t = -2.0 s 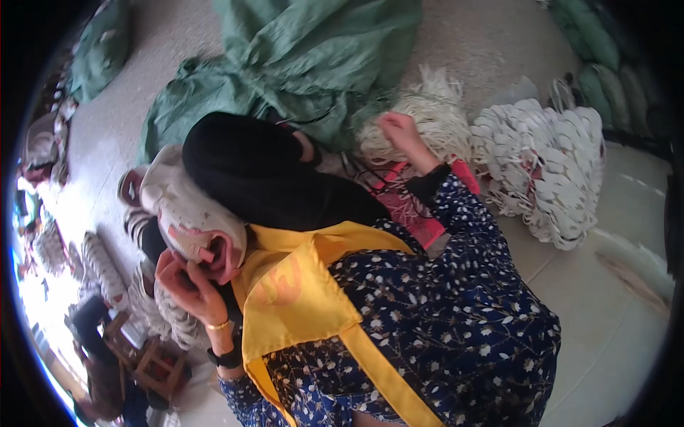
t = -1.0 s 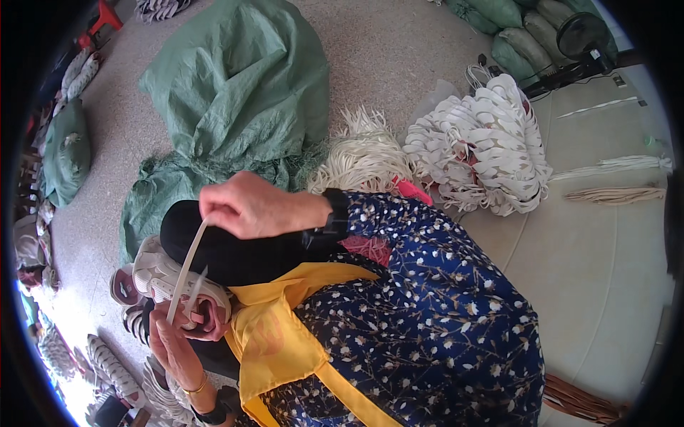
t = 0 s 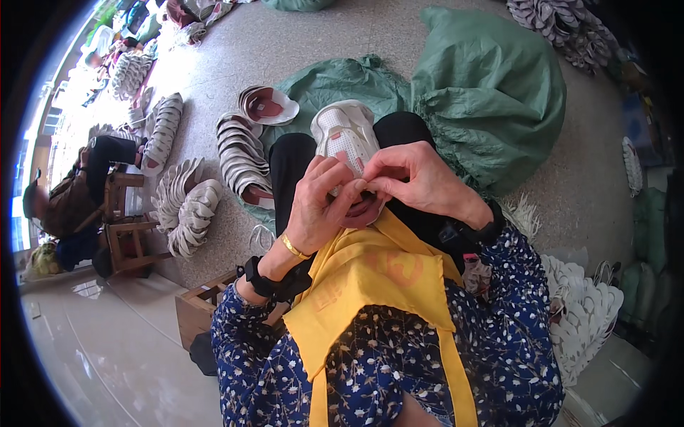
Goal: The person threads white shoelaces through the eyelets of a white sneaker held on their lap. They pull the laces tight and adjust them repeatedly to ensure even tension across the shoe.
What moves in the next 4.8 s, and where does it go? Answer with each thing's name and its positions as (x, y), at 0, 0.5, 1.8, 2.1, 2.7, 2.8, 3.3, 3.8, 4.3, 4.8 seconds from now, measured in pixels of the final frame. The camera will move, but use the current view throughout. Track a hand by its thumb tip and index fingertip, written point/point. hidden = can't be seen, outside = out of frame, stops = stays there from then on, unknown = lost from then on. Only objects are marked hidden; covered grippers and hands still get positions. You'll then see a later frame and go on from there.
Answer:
white and pink sneaker: (349, 155) (357, 163) (363, 174) stops
flat white shoelace: (361, 179) (367, 181) (358, 145) (357, 147) (358, 145) (359, 146) (349, 148) stops
left hand: (359, 185)/(350, 186) (338, 177)/(328, 166) (347, 151)/(331, 151) (346, 151)/(333, 152) (347, 151)/(333, 152) (348, 150)/(333, 152) (346, 153)/(333, 150) (339, 158)/(331, 155) (341, 152)/(336, 148) (306, 152)/(303, 153)
right hand: (373, 183)/(365, 179) (377, 180)/(378, 173) (368, 146)/(373, 144) (369, 145)/(371, 143) (368, 142)/(372, 139) (366, 142)/(370, 139) (358, 144)/(362, 139) (360, 149)/(364, 143) (353, 145)/(356, 139) (379, 149)/(377, 140)

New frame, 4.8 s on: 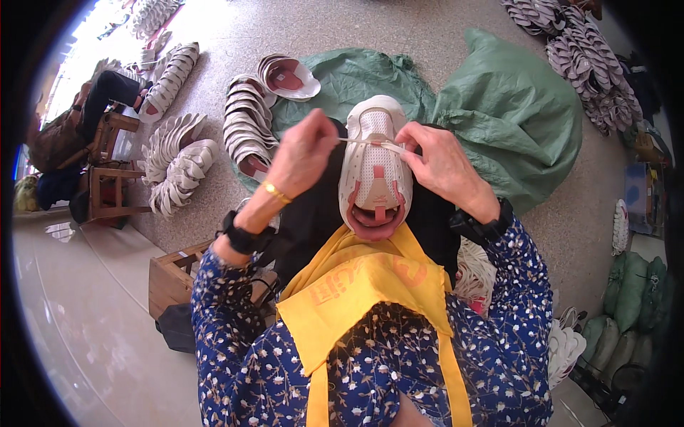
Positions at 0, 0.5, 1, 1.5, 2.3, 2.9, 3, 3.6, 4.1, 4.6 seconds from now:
left hand: (331, 135)/(328, 135) (300, 153)/(300, 142) (294, 149)/(297, 143) (199, 168)/(197, 167) (132, 209)/(132, 210) (135, 207)/(134, 209) (132, 209)/(131, 211) (119, 198)/(118, 200) (288, 230)/(283, 234) (342, 155)/(337, 154)
right hand: (406, 152)/(407, 143) (418, 155)/(419, 146) (438, 140)/(433, 134) (495, 157)/(490, 149) (548, 189)/(544, 181) (570, 203)/(568, 200) (565, 201)/(563, 199) (569, 183)/(566, 187) (476, 186)/(467, 183) (413, 129)/(409, 121)

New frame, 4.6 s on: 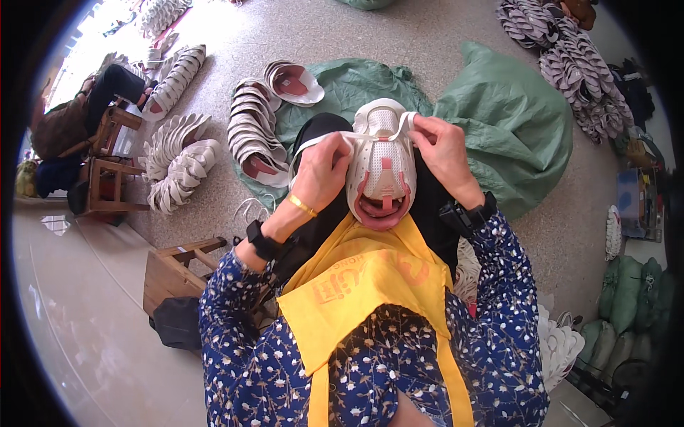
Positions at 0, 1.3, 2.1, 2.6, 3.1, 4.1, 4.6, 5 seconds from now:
flat white shoelace: (381, 137) (380, 136) (383, 137) (383, 138) (386, 137) (346, 127) (346, 127) (376, 134)
left hand: (345, 155)/(341, 154) (367, 130)/(363, 131) (370, 136)/(361, 131) (371, 137)/(358, 134) (376, 138)/(365, 136) (396, 150)/(397, 137) (397, 155)/(399, 141) (374, 158)/(367, 152)
right hand: (413, 132)/(410, 124) (403, 137)/(404, 130) (403, 136)/(406, 130) (402, 146)/(414, 131) (406, 151)/(407, 138) (408, 146)/(410, 129) (407, 142)/(412, 135) (396, 149)/(397, 144)

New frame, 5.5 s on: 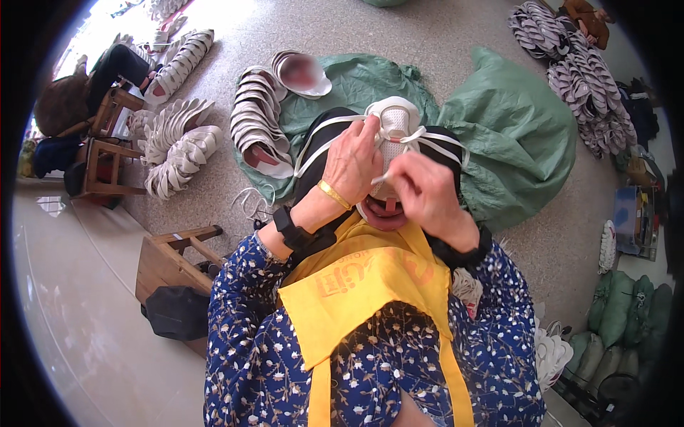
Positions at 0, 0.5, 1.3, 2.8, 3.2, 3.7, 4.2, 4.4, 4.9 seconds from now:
white and pink sneaker: (390, 158) (387, 167) (387, 164) (402, 176) (402, 176) (395, 165) stops
flat white shoelace: (393, 140) (388, 151) (387, 146) (431, 128) (428, 123) (409, 141) (426, 143) (450, 87) (444, 84)
left hand: (375, 152)/(374, 130) (373, 147)/(374, 127) (372, 140)/(378, 132) (427, 135)/(425, 144) (425, 133)/(418, 142) (397, 147)/(392, 127) (402, 155)/(406, 119) (401, 152)/(403, 123) (386, 138)/(385, 117)
right hand: (394, 173)/(400, 174) (389, 149)/(390, 142) (388, 146)/(389, 139) (443, 115)/(437, 115) (437, 122)/(429, 123) (447, 112)/(441, 118) (419, 81)/(420, 87) outside unknown

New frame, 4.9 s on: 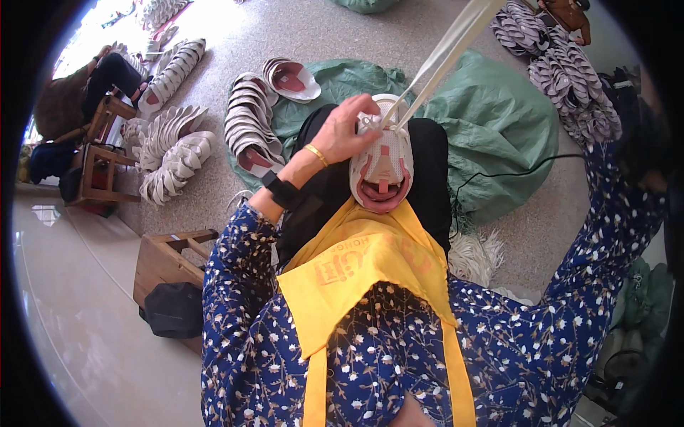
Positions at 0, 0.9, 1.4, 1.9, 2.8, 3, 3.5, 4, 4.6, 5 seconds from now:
flat white shoelace: (430, 75) (471, 119) (363, 153) (377, 141) (383, 140) (383, 139) (384, 140) (386, 139) (391, 141) (392, 139)
left hand: (377, 132)/(375, 112) (385, 140)/(375, 134) (301, 191)/(286, 192) (351, 132)/(343, 125) (368, 133)/(362, 131) (370, 130)/(362, 122) (359, 125)/(357, 121) (360, 118)/(364, 113) (365, 131)/(368, 125) (375, 148)/(365, 141)
right hand: (601, 28)/(591, 29) (662, 145)/(648, 131) (426, 143)/(433, 138) (410, 126)/(409, 122) (405, 114)/(399, 120) (405, 115)/(399, 120) (410, 127)/(413, 125) (401, 161)/(407, 158) (440, 173)/(449, 173) (423, 140)/(430, 136)

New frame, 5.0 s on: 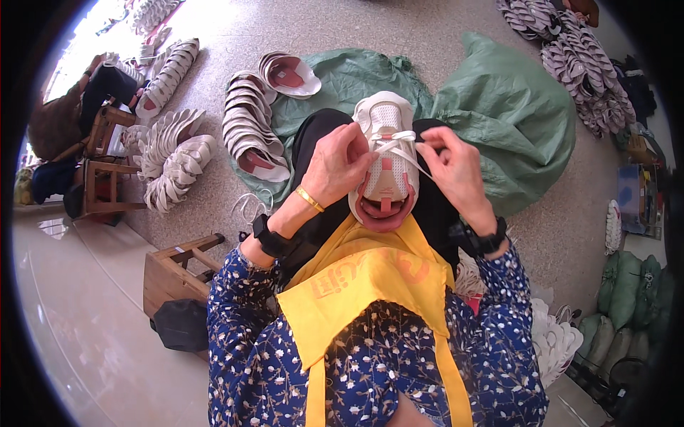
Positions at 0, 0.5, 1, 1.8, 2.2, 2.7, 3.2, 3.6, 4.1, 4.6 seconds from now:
flat white shoelace: (388, 145) (376, 149) (379, 151) (378, 149) (377, 143) (373, 132) (379, 140) stops
left hand: (371, 155)/(360, 149) (329, 168)/(317, 161) (378, 163)/(360, 154) (378, 155)/(365, 150) (371, 144)/(359, 142) (371, 127)/(360, 122) (356, 151)/(350, 146) (338, 152)/(332, 148) (248, 172)/(244, 172) (160, 188)/(158, 192)
right hand: (421, 145)/(428, 140) (405, 148)/(410, 140) (397, 159)/(402, 149) (392, 148)/(398, 145) (390, 146)/(395, 147) (387, 141)/(391, 142) (408, 151)/(406, 147) (428, 155)/(429, 154) (516, 184)/(518, 179) (544, 205)/(544, 203)

